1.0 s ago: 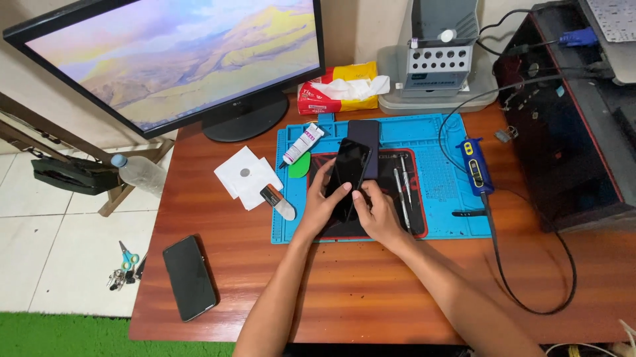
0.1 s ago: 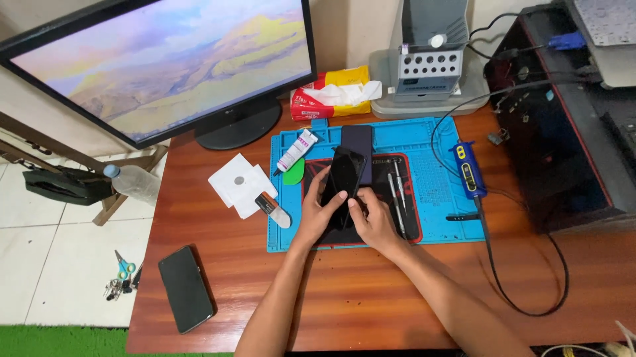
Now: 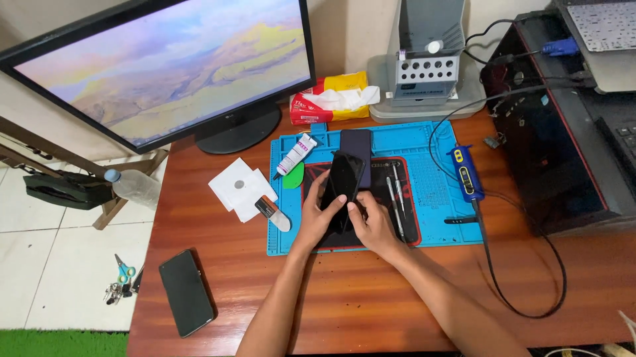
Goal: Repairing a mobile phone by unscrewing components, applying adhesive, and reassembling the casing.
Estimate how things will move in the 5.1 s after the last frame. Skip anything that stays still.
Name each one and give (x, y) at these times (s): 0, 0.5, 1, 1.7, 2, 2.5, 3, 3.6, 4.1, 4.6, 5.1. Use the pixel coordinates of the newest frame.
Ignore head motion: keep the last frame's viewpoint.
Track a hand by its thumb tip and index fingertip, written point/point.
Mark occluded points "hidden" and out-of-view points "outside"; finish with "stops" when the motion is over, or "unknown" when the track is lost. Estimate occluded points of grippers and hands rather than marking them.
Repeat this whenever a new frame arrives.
left hand: (348, 196)/(331, 166) (347, 195)/(329, 167) (328, 188)/(317, 169) (334, 194)/(324, 175) stops
right hand: (351, 207)/(353, 206) (352, 207)/(352, 206) (345, 188)/(348, 185) (351, 164)/(349, 167) stops

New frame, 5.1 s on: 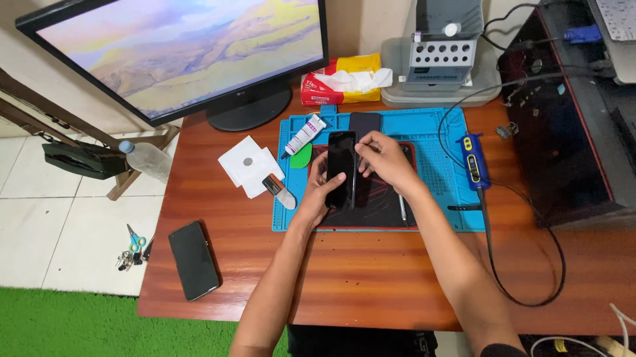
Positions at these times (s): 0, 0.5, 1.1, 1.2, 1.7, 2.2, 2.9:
black smartphone with glossy screen: (341, 170) (342, 170) (345, 169) (345, 167) (358, 159) (345, 150) (334, 172)
left hand: (343, 175)/(329, 151) (345, 174)/(329, 150) (345, 176)/(331, 148) (344, 175)/(331, 146) (352, 174)/(347, 133) (328, 150)/(327, 144) (339, 170)/(318, 145)
right hand: (359, 147)/(358, 149) (361, 149)/(359, 148) (365, 147)/(363, 147) (366, 145)/(364, 147) (378, 141)/(376, 134) (364, 166)/(374, 162) (347, 202)/(351, 190)

